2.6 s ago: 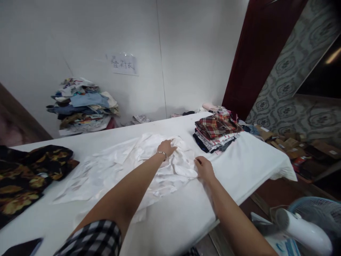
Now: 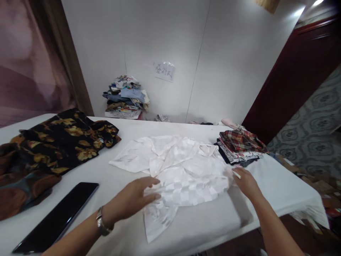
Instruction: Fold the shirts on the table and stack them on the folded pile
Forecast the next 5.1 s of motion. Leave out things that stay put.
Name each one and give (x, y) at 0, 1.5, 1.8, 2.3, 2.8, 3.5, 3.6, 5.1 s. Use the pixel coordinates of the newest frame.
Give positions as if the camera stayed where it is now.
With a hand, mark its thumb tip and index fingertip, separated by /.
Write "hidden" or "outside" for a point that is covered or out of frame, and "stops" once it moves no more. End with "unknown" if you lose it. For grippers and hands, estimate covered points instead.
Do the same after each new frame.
white satin shirt: (178, 171) (170, 171) (169, 171) (165, 169) (173, 165) (180, 166) (179, 166) (168, 162)
left hand: (157, 193)/(159, 182) (140, 161)/(137, 155) (140, 160)/(137, 155) (140, 160)/(138, 156) (137, 157)/(139, 155) (125, 164)/(124, 170) (124, 163)/(121, 164) (144, 132)/(140, 134)

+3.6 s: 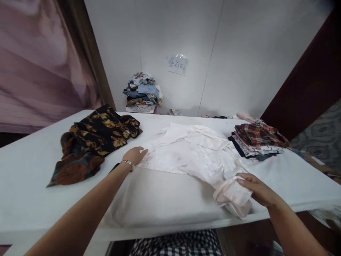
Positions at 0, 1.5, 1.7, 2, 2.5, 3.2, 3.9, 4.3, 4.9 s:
white satin shirt: (194, 154) (182, 152) (179, 152) (181, 146) (182, 144) (181, 151) (177, 152) (182, 149) (181, 148)
left hand: (147, 150)/(144, 151) (160, 125)/(157, 126) unknown
right hand: (238, 179)/(237, 184) (216, 128)/(214, 128) (208, 127)/(209, 123) (215, 150)/(213, 149) (224, 170)/(217, 169) (237, 154)/(238, 153) (240, 156)/(240, 150) (241, 169)/(237, 163) (231, 189)/(222, 185)

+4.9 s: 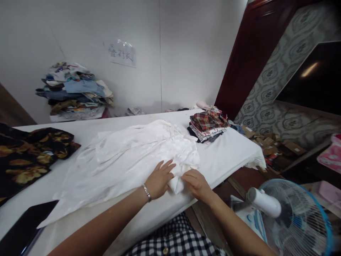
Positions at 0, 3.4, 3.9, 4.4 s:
white satin shirt: (131, 158) (138, 162) (150, 160) (141, 163)
left hand: (167, 183)/(175, 178) (94, 219)/(98, 221) (106, 168)/(99, 176) (89, 160)/(89, 164)
right hand: (187, 181)/(179, 180) (248, 160)/(239, 160) unknown

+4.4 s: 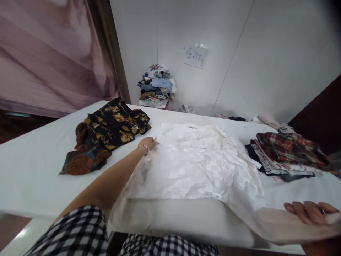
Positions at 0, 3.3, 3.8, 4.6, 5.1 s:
white satin shirt: (194, 164) (192, 160) (190, 159) (190, 156) (189, 156)
left hand: (155, 140)/(154, 143) (146, 165)/(142, 157) (166, 162)/(168, 160) (166, 170)/(167, 162) (164, 169)/(165, 160)
right hand: outside/(318, 208) (265, 187)/(262, 177) (227, 175)/(223, 173) (220, 173)/(217, 164) (245, 157)/(242, 153)

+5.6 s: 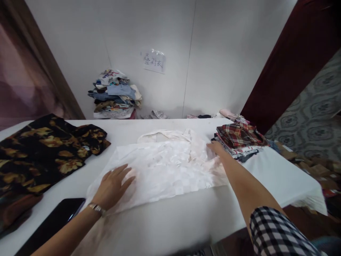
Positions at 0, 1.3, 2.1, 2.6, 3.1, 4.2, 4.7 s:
left hand: (131, 178)/(132, 169) (136, 165)/(136, 163) (135, 185)/(135, 173) (133, 185)/(134, 172) (134, 185)/(133, 173) (117, 175)/(119, 176) (111, 170)/(106, 168)
right hand: (209, 145)/(210, 145) (187, 164)/(182, 161) (184, 173)/(180, 167) unknown

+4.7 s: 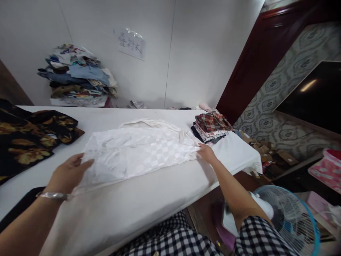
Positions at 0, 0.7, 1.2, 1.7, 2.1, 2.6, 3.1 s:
white satin shirt: (141, 149) (142, 149) (143, 148) (146, 150) (149, 151) (152, 151) (158, 151)
left hand: (91, 155)/(82, 155) (100, 162)/(92, 156) (110, 174)/(119, 169) (107, 179)/(121, 168) (121, 179)/(121, 167) (122, 136)/(120, 135) (122, 123)/(122, 124)
right hand: (199, 150)/(198, 144) (209, 152)/(206, 148) (206, 148)/(205, 148) (200, 148)/(198, 141) (176, 163)/(173, 155) (172, 161)/(170, 153) (173, 161)/(170, 153)

